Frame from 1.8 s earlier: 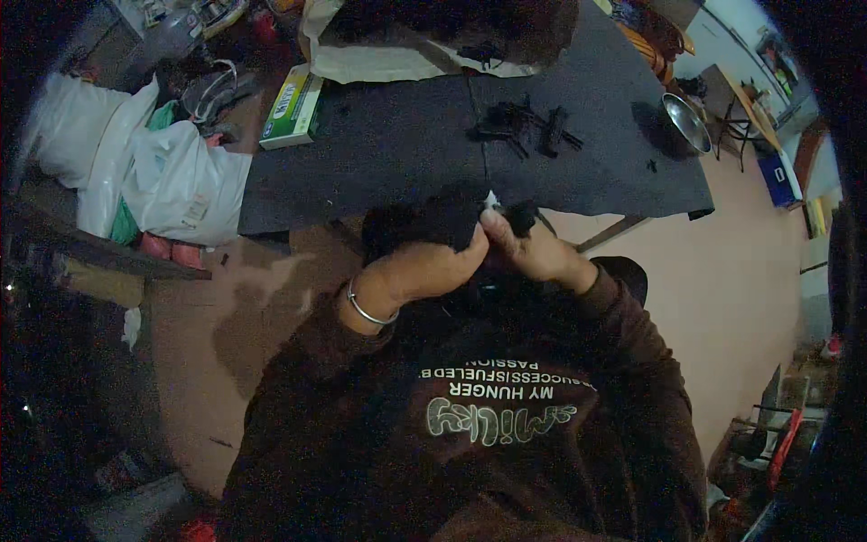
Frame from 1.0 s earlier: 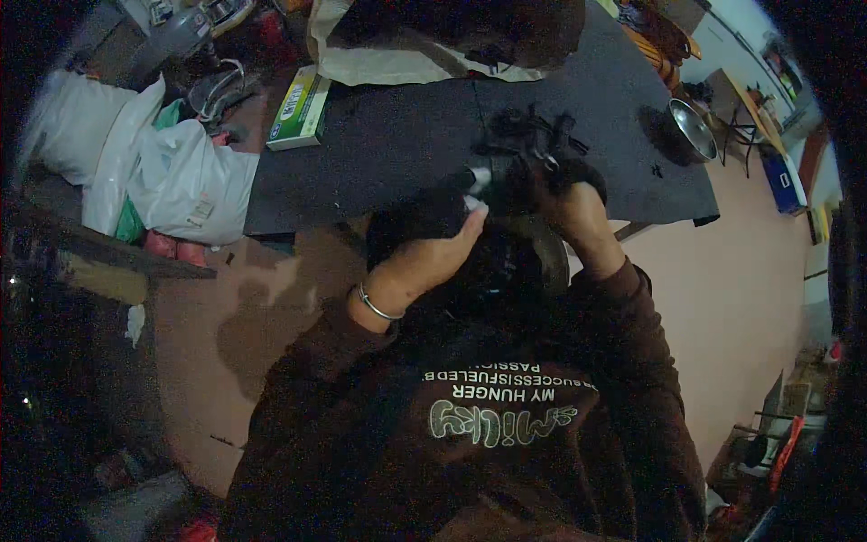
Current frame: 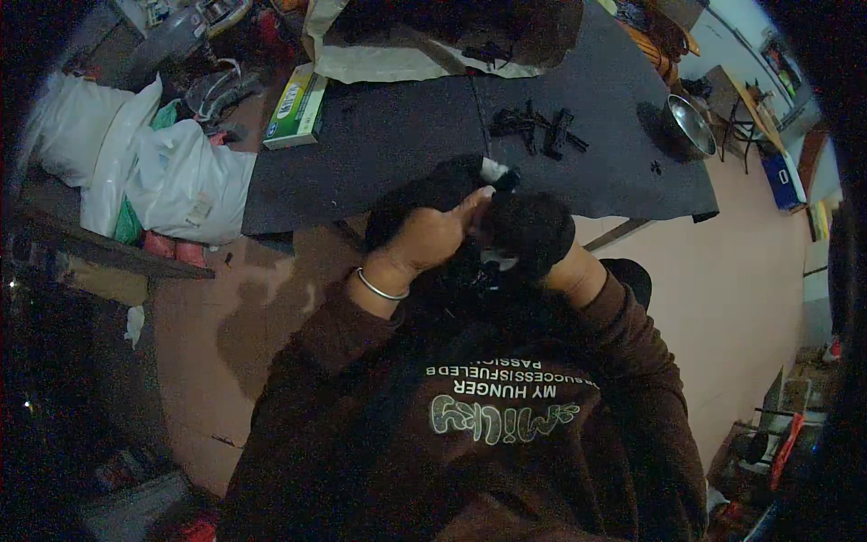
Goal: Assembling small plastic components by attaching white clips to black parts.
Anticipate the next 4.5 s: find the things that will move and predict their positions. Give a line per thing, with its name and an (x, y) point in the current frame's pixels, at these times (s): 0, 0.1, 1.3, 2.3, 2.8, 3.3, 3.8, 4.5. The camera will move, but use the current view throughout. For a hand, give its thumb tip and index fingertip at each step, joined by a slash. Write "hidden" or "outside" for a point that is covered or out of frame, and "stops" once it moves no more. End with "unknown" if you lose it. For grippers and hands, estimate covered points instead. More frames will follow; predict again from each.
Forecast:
small metal cutters: hidden hidden (517, 199) (558, 220) (546, 236) (542, 201) (516, 223) (524, 227)
black plastic sprue piece: (505, 182) (500, 186) (499, 198) (499, 198) (497, 195) (503, 207) (508, 219) (508, 225)
left hand: (467, 217)/(483, 183) (472, 218)/(491, 185) (492, 208)/(501, 185) (486, 221)/(489, 199) (485, 224)/(495, 206) (494, 229)/(498, 209) (489, 246)/(496, 227) (494, 248)/(501, 230)
right hand: (494, 246)/(481, 223) (490, 250)/(474, 227) (508, 205)/(509, 222) (524, 229)/(521, 210) (521, 248)/(518, 232) (524, 213)/(523, 228) (505, 227)/(506, 243) (515, 226)/(505, 259)

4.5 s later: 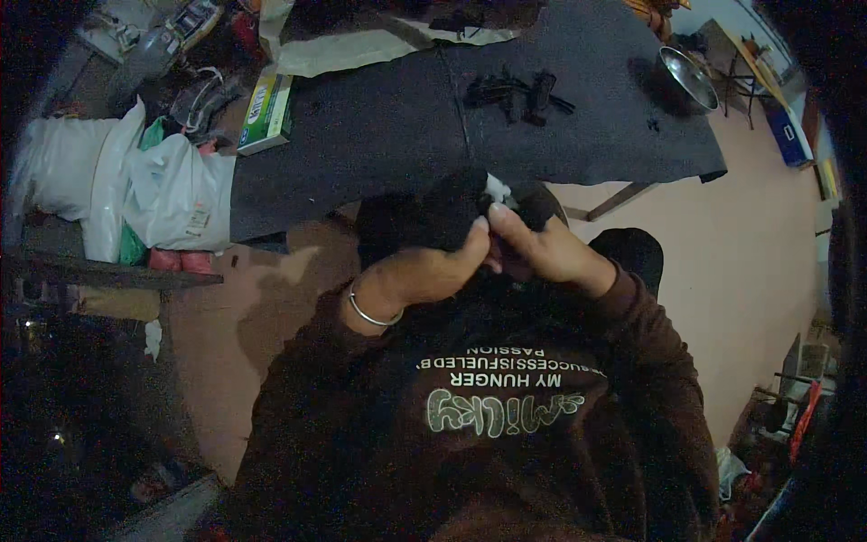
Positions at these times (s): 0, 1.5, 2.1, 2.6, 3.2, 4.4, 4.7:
small metal cutters: (509, 203) (517, 187) (555, 114) (543, 215) (533, 178) (538, 195) (551, 184)
black plastic sprue piece: (485, 206) (492, 187) hidden hidden hidden hidden hidden
black plastic sprue piece: (538, 98) (538, 98) (541, 99) (493, 171) (496, 185) (462, 169) (498, 184)
left hand: (479, 229)/(485, 209) (487, 212)/(487, 176) (491, 201)/(491, 173) (484, 194)/(494, 165) (491, 198)/(491, 175) (471, 190)/(466, 172) (492, 213)/(494, 197)
right hand: (498, 204)/(493, 240) (505, 207)/(506, 201) (547, 145)/(556, 121) (508, 207)/(509, 185) (522, 183)/(519, 199) (512, 208)/(508, 195) (509, 197)/(513, 189)

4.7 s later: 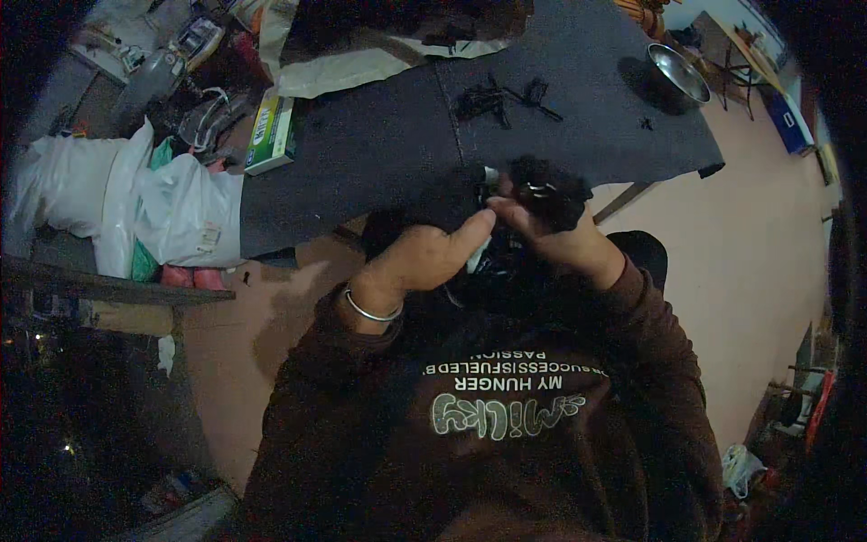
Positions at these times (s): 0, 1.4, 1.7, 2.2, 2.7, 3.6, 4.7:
small metal cutters: (540, 190) (513, 200) (501, 202) (561, 122) (531, 201) (500, 198) (530, 207)
black plastic sprue piece: (534, 99) (534, 99) (534, 99) (534, 99) (451, 160) (479, 194) (464, 187)
left hand: (485, 222)/(488, 206) (476, 231)/(476, 188) (471, 227)/(477, 195) (489, 227)/(482, 199) (450, 159)/(476, 158) (473, 221)/(483, 196) (460, 198)/(462, 197)
right hand: (499, 206)/(504, 197) (493, 218)/(499, 228) (494, 215)/(511, 231) (550, 154)/(556, 149) (518, 196)/(520, 181) (494, 207)/(507, 225) (504, 220)/(499, 208)

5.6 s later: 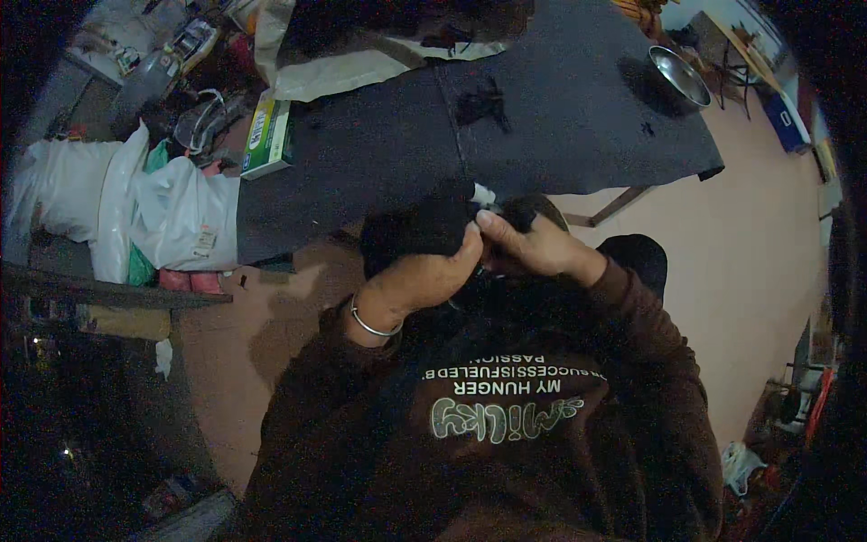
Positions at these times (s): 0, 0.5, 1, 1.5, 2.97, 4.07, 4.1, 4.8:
small metal cutters: (496, 211) (518, 201) (541, 191) (528, 238) (527, 198) (524, 146) (528, 135) (543, 129)
black plastic sprue piece: (475, 103) (502, 131) (520, 260) (490, 199) (472, 194) hidden hidden hidden
black plastic sprue piece: (493, 104) (493, 104) (493, 104) (493, 104) (493, 104) (493, 104) (493, 104) (486, 138)
left hand: (474, 240)/(475, 222) (468, 202)/(456, 181) (499, 269)/(507, 234) (476, 223)/(481, 196) (466, 211)/(467, 192) (480, 216)/(473, 192) (481, 218)/(473, 195) (472, 173)/(456, 143)
right hand: (485, 218)/(486, 241) (531, 149)/(536, 137) (527, 216)/(527, 213) (492, 237)/(486, 218) (502, 211)/(499, 197) (502, 170)/(511, 186) (509, 161)/(520, 173) (521, 147)/(520, 148)

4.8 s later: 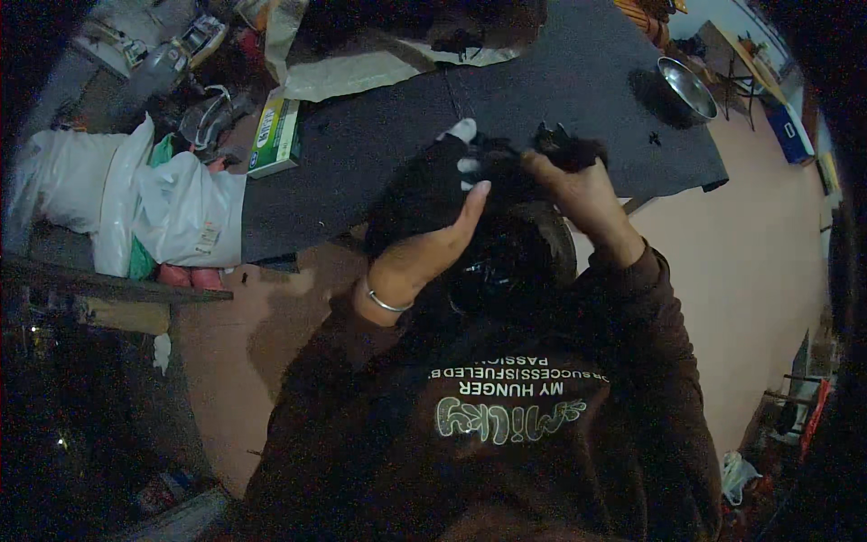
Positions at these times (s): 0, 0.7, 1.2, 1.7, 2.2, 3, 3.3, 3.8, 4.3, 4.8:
small metal cutters: (551, 138) hidden hidden hidden (526, 254) (513, 261) (529, 220) (537, 264) (502, 210) (500, 190)
black plastic sprue piece: (496, 146) hidden hidden hidden hidden hidden hidden hidden (477, 208) (478, 185)
left hand: (481, 182)/(465, 150) (463, 224)/(450, 221) (499, 258)/(497, 243) (472, 260)/(476, 240) (499, 265)/(506, 243) (473, 232)/(481, 204) (481, 245)/(483, 214) (493, 264)/(495, 226) (481, 227)/(482, 195) (471, 209)/(470, 187)
right hand: (529, 156)/(528, 157) (561, 173)/(554, 165) (572, 341)/(561, 340) (525, 323)/(520, 318) (520, 258)/(524, 243) (506, 248)/(495, 224) (501, 235)/(497, 210) (509, 265)/(505, 241) (498, 214)/(503, 226) (489, 195)/(490, 214)

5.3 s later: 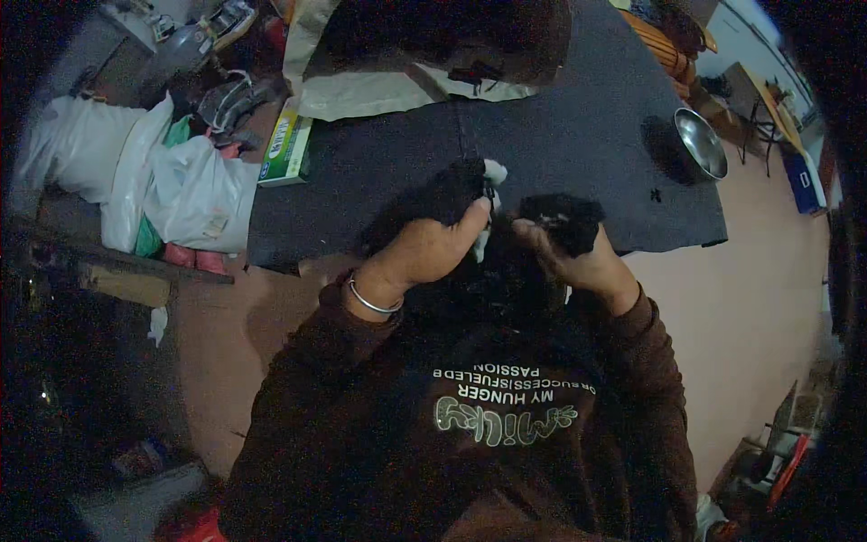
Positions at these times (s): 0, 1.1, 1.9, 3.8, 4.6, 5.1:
small metal cutters: (549, 220) (548, 235) hidden hidden (525, 156) hidden
heap of black plastic parts: (440, 41) (440, 41) hidden hidden (469, 130) (459, 113)
left hand: (484, 200)/(489, 185) (496, 283)/(489, 259) unknown
right hand: (521, 230)/(516, 222) (534, 245)/(540, 255) (618, 166)/(604, 192) (614, 161)/(603, 187) (531, 184)/(542, 170) (586, 140)/(580, 144)

